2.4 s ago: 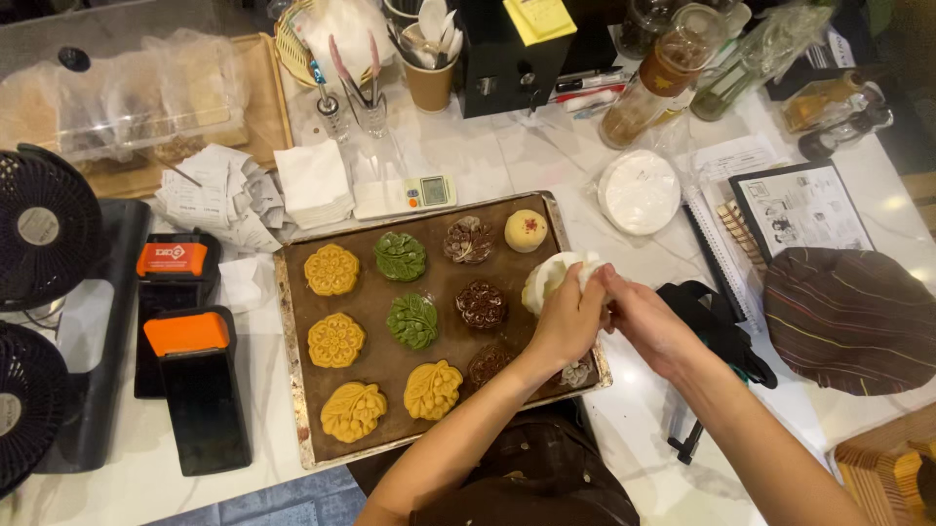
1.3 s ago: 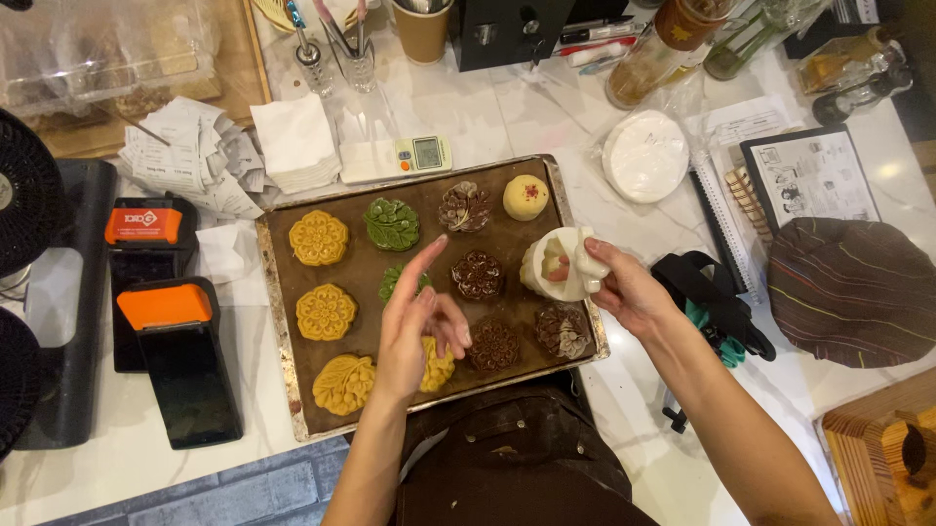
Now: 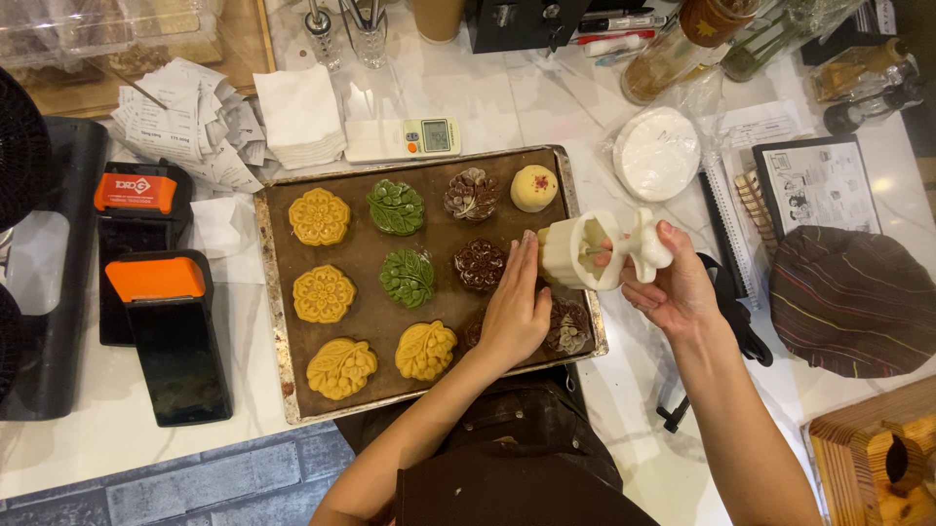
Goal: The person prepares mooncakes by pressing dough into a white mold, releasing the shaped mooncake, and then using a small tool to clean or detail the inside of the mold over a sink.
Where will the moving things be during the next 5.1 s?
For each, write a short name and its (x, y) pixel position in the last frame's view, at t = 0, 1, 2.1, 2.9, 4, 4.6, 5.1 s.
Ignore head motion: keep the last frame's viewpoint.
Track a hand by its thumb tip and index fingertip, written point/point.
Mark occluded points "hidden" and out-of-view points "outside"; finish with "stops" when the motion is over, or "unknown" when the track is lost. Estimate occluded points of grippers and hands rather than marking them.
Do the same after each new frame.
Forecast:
white plastic mooncake press mold: (597, 250) (593, 247) (599, 245) (599, 243) (586, 243) (632, 272) (628, 276)
left hand: (545, 292)/(530, 238) (545, 293)/(526, 234) (554, 293)/(519, 235) (554, 291)/(528, 229) (521, 247)/(524, 212) (568, 233)/(606, 228) (568, 242)/(592, 235)
right hand: (665, 221)/(612, 245) (658, 221)/(625, 243) (665, 215)/(628, 233) (658, 215)/(622, 228) (630, 214)/(603, 229) (731, 252)/(676, 266) (727, 262)/(668, 276)

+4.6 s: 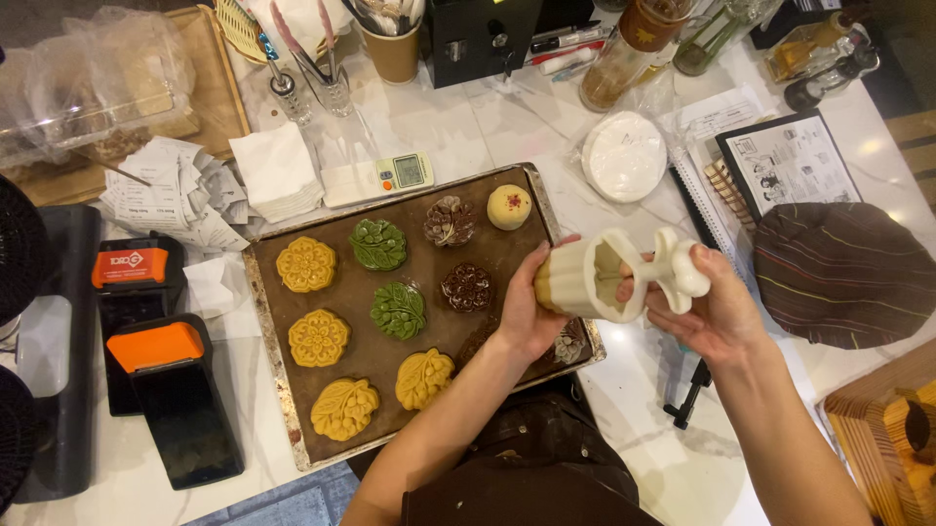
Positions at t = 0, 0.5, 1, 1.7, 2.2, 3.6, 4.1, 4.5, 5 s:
white plastic mooncake press mold: (608, 276) (606, 280) (607, 280) (603, 278) (602, 274) (592, 265) (590, 269) (594, 269) (594, 258)
left hand: (543, 246)/(579, 236) (544, 254)/(568, 244) (543, 253)/(566, 242) (537, 250)/(565, 243) (532, 254)/(568, 246) (518, 257)/(555, 256) (511, 253)/(552, 249) (512, 251)/(552, 245) (531, 234)/(556, 217)
right hand: (696, 244)/(649, 264) (695, 254)/(644, 274) (690, 252)/(645, 276) (686, 250)/(633, 275) (678, 249)/(628, 277) (650, 243)/(635, 277) (641, 245)/(626, 272) (641, 244)/(630, 272) (649, 227)/(623, 242)

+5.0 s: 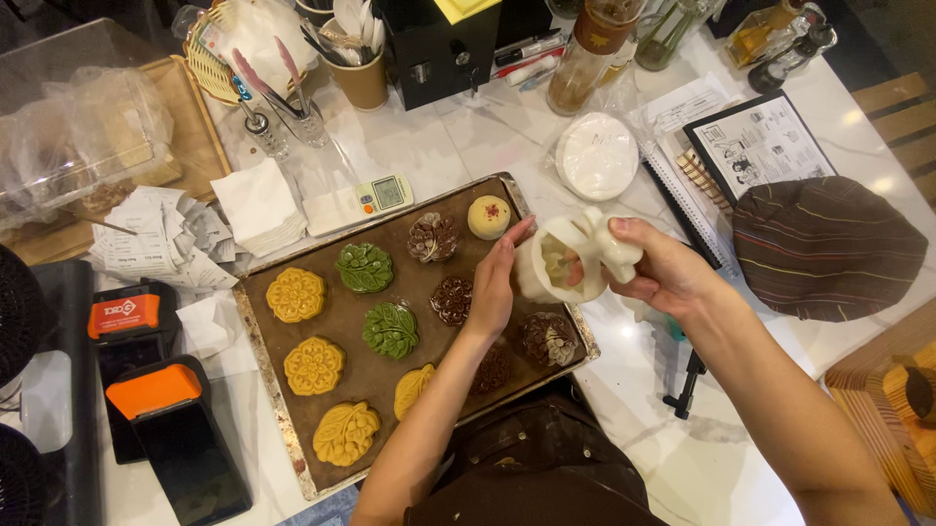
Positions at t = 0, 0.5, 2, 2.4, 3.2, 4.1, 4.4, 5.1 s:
white plastic mooncake press mold: (572, 257) (540, 264) (544, 264) (549, 273) (527, 290) (542, 290) (538, 292) (534, 293)
left hand: (507, 240)/(531, 221) (477, 282)/(478, 249) (572, 274)/(554, 275) (561, 307)/(547, 274) (521, 353)/(517, 294) (551, 366)/(546, 304) (553, 364)/(543, 308) (549, 357)/(538, 319)
right hand: (619, 221)/(599, 238) (556, 230)/(542, 246) (551, 267)/(539, 281) (534, 312)/(536, 281) (490, 352)/(509, 300) (544, 320)/(534, 296) (537, 320)/(531, 312) (698, 331)/(761, 253)

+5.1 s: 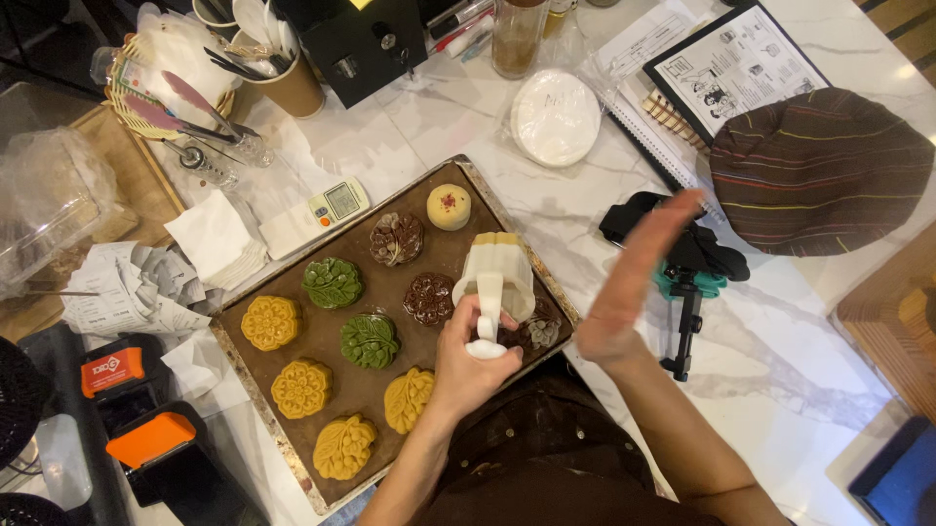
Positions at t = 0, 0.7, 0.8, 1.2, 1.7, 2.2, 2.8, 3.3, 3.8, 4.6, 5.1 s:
white plastic mooncake press mold: (493, 288) (486, 295) (484, 297) (480, 282) (478, 281) (486, 259) (497, 262) (499, 265) (493, 253) (490, 271) (501, 262)
left hand: (518, 351)/(501, 315) (510, 352)/(492, 317) (510, 351)/(492, 317) (501, 345)/(489, 306) (489, 342)/(482, 305) (487, 301)/(490, 275) (499, 302)/(500, 274) (499, 305)/(497, 268) (498, 281)/(490, 261) (512, 284)/(496, 264) (508, 289)/(495, 261)
right hand: (645, 318)/(704, 220) (524, 278)/(482, 247) (498, 277)/(462, 259) (510, 259)/(475, 243) (502, 265)/(467, 239) (563, 204)/(534, 164) (527, 214)/(502, 164) (531, 190)/(508, 130) (533, 269)/(530, 177) (624, 178)/(580, 119) (645, 177)/(602, 125)

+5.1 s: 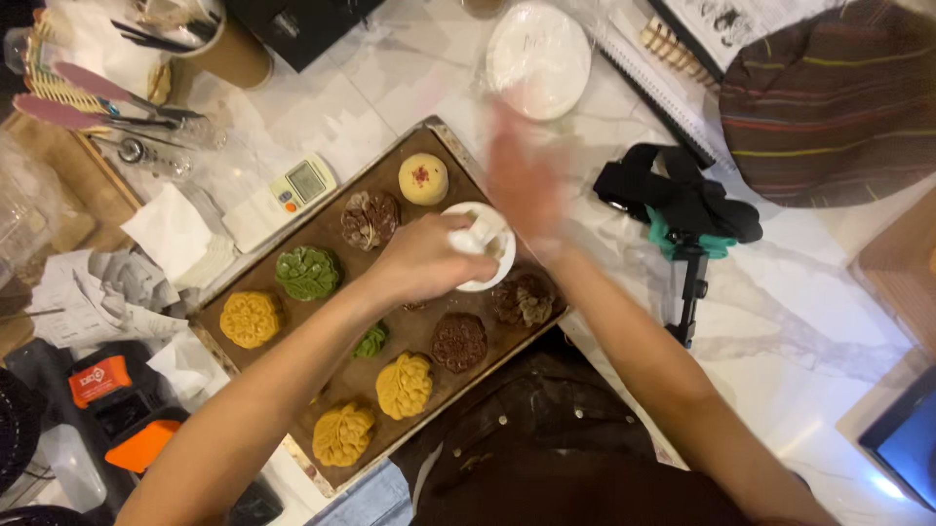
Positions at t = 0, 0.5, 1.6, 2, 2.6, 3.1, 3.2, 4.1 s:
white plastic mooncake press mold: (478, 245) (461, 241) (470, 239) (463, 238) (469, 238) (468, 238) (470, 227) (465, 239)
left hand: (487, 277)/(474, 242) (462, 260)/(456, 266) (467, 253)/(471, 253) (465, 256)/(467, 250) (466, 258)/(467, 257) (474, 246)/(468, 256) (474, 245)/(468, 254) (470, 258)/(467, 244)
right hand: (634, 139)/(583, 72) (501, 123)/(508, 83) (505, 139)/(476, 103) (535, 168)/(490, 137) (572, 192)/(537, 151) (534, 195)/(498, 168) (538, 195)/(504, 164) (540, 205)/(498, 171)

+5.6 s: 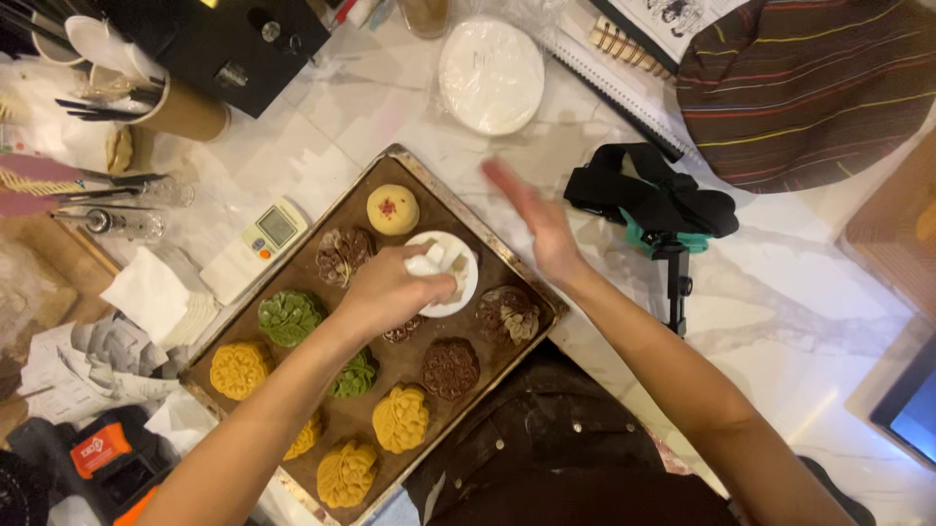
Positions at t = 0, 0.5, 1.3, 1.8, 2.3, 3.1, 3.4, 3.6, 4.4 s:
white plastic mooncake press mold: (440, 270) (436, 269) (439, 266) (436, 276) (442, 261) (436, 268) (444, 262) (436, 270) (414, 268)
left hand: (449, 286)/(441, 264) (451, 286)/(442, 263) (453, 286)/(432, 248) (453, 288)/(444, 270) (456, 288)/(432, 253) (451, 287)/(433, 250) (458, 288)/(442, 251) (454, 289)/(439, 250) (392, 281)/(403, 268)
right hand: (495, 230)/(457, 202) (484, 228)/(448, 216) (479, 237)/(450, 206) (492, 214)/(461, 190) (503, 211)/(470, 202) (491, 218)/(462, 196) (488, 215)/(458, 199) (476, 230)/(454, 200) (516, 210)/(490, 184)

